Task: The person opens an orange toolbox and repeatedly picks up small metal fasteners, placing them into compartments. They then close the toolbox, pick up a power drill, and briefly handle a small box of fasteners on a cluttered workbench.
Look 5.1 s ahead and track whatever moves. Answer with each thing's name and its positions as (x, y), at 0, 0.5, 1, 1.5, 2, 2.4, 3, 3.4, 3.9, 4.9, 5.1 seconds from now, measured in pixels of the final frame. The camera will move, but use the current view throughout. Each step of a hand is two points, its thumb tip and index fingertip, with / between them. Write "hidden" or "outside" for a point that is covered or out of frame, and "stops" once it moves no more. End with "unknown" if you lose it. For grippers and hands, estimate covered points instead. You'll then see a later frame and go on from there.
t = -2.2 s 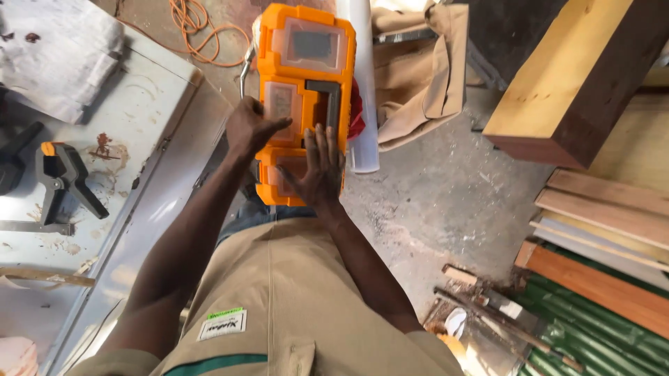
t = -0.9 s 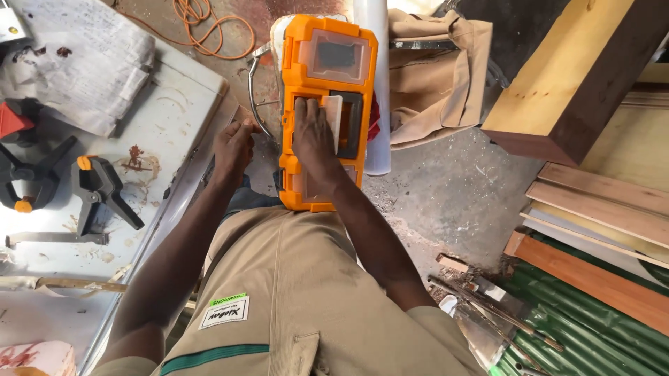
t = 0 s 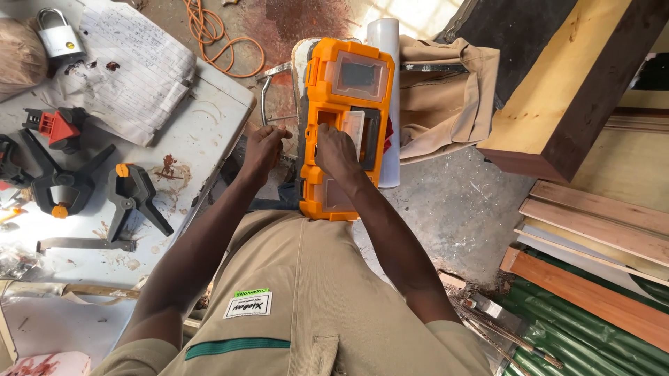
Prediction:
handful of small metal fasteners: hidden (280, 142) (323, 138) (281, 142) (283, 137) (284, 135) (286, 140) (295, 142) (296, 143) (273, 146) (274, 148)
left hand: (283, 126)/(291, 137) (280, 125)/(290, 134) (320, 116)/(334, 124) (278, 112)/(288, 128) (270, 116)/(293, 118) (272, 116)/(294, 118) (278, 117)/(299, 123) (286, 122)/(305, 126) (289, 122)/(306, 128) (270, 122)/(285, 129) (271, 126)/(286, 133)
right hand: (323, 149)/(321, 138) (325, 144)/(324, 141) (320, 140)/(322, 134) (333, 137)/(327, 132) (317, 153)/(323, 144) (320, 147)/(323, 135) (324, 147)/(324, 147) (325, 145)/(326, 150) (327, 146)/(321, 149) (327, 149)/(328, 147) (327, 151)/(326, 153)

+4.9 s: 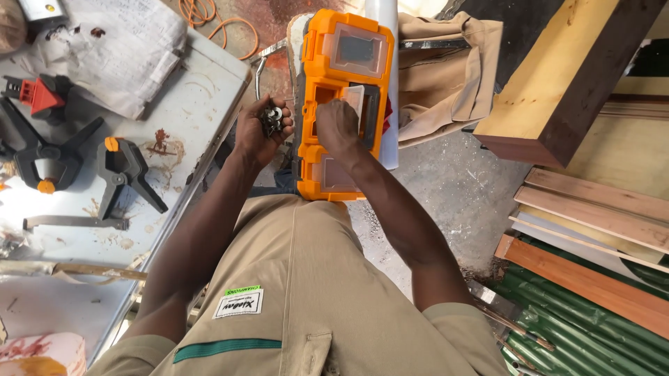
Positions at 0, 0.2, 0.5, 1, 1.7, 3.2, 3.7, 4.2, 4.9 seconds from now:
handful of small metal fasteners: (272, 120) (273, 123) (280, 121) (292, 121) (269, 121) (281, 121) (279, 124) (282, 130) hidden
left hand: (269, 94)/(284, 102) (270, 98)/(285, 106) (279, 97)/(294, 105) (292, 96)/(307, 105) (266, 98)/(281, 105) (276, 98)/(291, 105) (275, 100)/(290, 108) (278, 105)/(294, 114) (152, 95)/(176, 112)
right hand: (327, 126)/(328, 123) (327, 129)/(327, 130) (324, 126)/(326, 132) (330, 102)/(330, 113) (323, 123)/(324, 122) (328, 117)/(330, 115) (329, 112)/(332, 111) (330, 117)/(334, 112) (275, 126)/(282, 117)

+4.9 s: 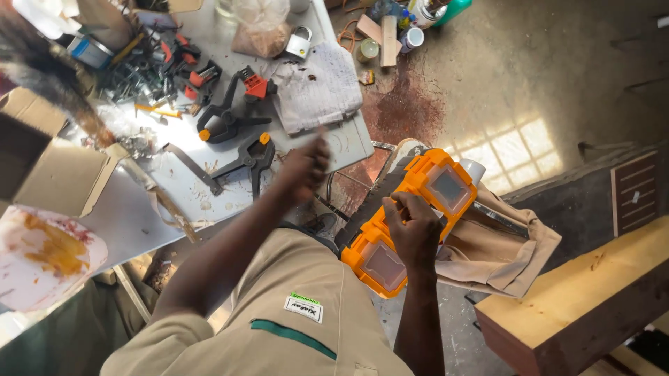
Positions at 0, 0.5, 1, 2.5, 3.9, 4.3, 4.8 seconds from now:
orange toolbox: (411, 220) (411, 220) (411, 217) (409, 216) (413, 214) (409, 215) (399, 211)
flat dark rectangular block: (447, 188) (447, 188) (447, 188) (451, 184) (458, 199) (448, 192) (449, 190)
right hand: (385, 199)/(392, 197) (390, 222)/(393, 224) (405, 214)/(422, 208) (468, 216)/(474, 212) (481, 219)/(482, 215) (477, 218)/(477, 215) (421, 195)/(448, 184)

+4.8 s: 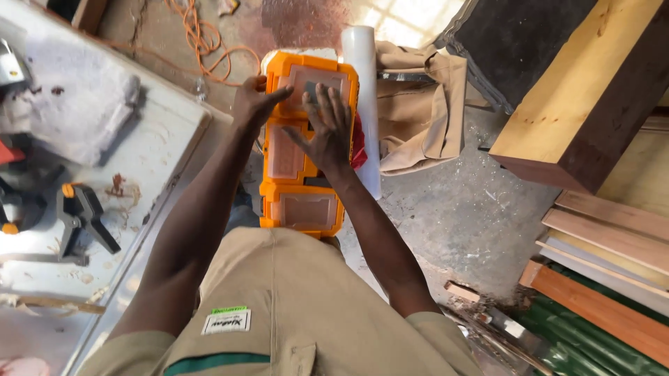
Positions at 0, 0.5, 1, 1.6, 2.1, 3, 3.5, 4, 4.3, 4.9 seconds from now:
orange toolbox: (307, 144) (307, 150) (303, 147) (300, 147) (308, 148) (312, 150) (320, 159) (355, 163) (354, 151) (359, 144)
left hand: (293, 89)/(265, 81) (283, 143)/(266, 134) (278, 190)/(267, 187) (278, 197)/(267, 184) (280, 79)/(279, 88) (275, 172)/(274, 151) (338, 196)/(345, 179) (305, 166)/(288, 135) (295, 157)/(279, 154) (308, 162)/(300, 177)
right hand: (282, 129)/(303, 96) (297, 146)/(321, 118) (307, 173)/(336, 152) (304, 192)/(337, 178) (308, 196)/(341, 182) (312, 198)/(347, 184) (357, 193)/(363, 179) (408, 219)/(421, 199) (416, 197)/(423, 191) (397, 166)/(405, 160)

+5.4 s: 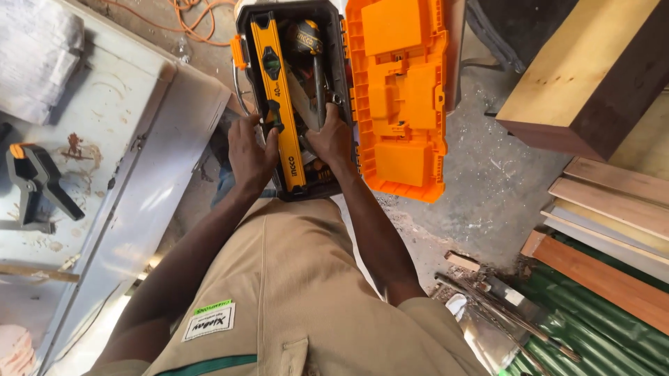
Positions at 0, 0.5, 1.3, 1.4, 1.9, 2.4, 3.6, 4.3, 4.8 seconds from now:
yellow spirit level: (278, 104) (289, 106) (349, 97) (346, 95) (301, 104) (252, 165) (139, 193) stops
dark metal bar tool: (320, 92) (323, 108) (369, 102) (366, 100) (332, 97) hidden hidden hidden hidden
left hand: (274, 131)/(261, 120) (309, 129)/(283, 103) (301, 95)/(285, 90) (308, 85)/(284, 85) (289, 103)/(288, 102) (147, 210)/(158, 195) outside outside outside
right hand: (309, 132)/(326, 108) (308, 167)/(313, 151) (333, 147)/(354, 141) (331, 148)/(352, 144) (307, 149)/(325, 137) (257, 135)/(276, 111) (57, 233)/(86, 217) (21, 225)/(68, 209) outside

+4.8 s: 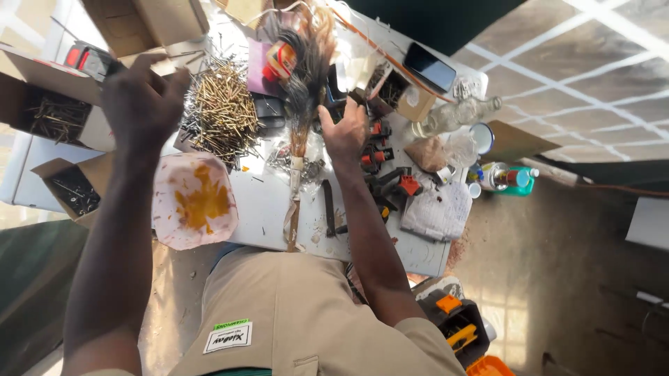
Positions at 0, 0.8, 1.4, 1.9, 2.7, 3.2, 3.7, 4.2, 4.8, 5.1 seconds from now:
small blue and white box: (337, 88) (338, 95) (336, 149) (344, 143) (344, 125) (411, 143) (396, 152) stops
left hand: (184, 70)/(170, 59) (301, 124)/(284, 120) (306, 136)/(293, 121) (352, 174)/(341, 119) (324, 94)/(334, 129) (313, 150)/(303, 143) (246, 124)/(238, 117) (230, 69)/(233, 60) (240, 74)/(242, 63) (237, 71)/(239, 60)
right hand: (323, 107)/(348, 97) (325, 108)/(340, 111) (335, 131)/(337, 138) (355, 120)/(333, 139) (339, 139)/(338, 137) (408, 155)/(417, 155) (371, 142)/(386, 136) (254, 120)/(268, 113) (246, 119)/(272, 103) (246, 121)/(280, 106)

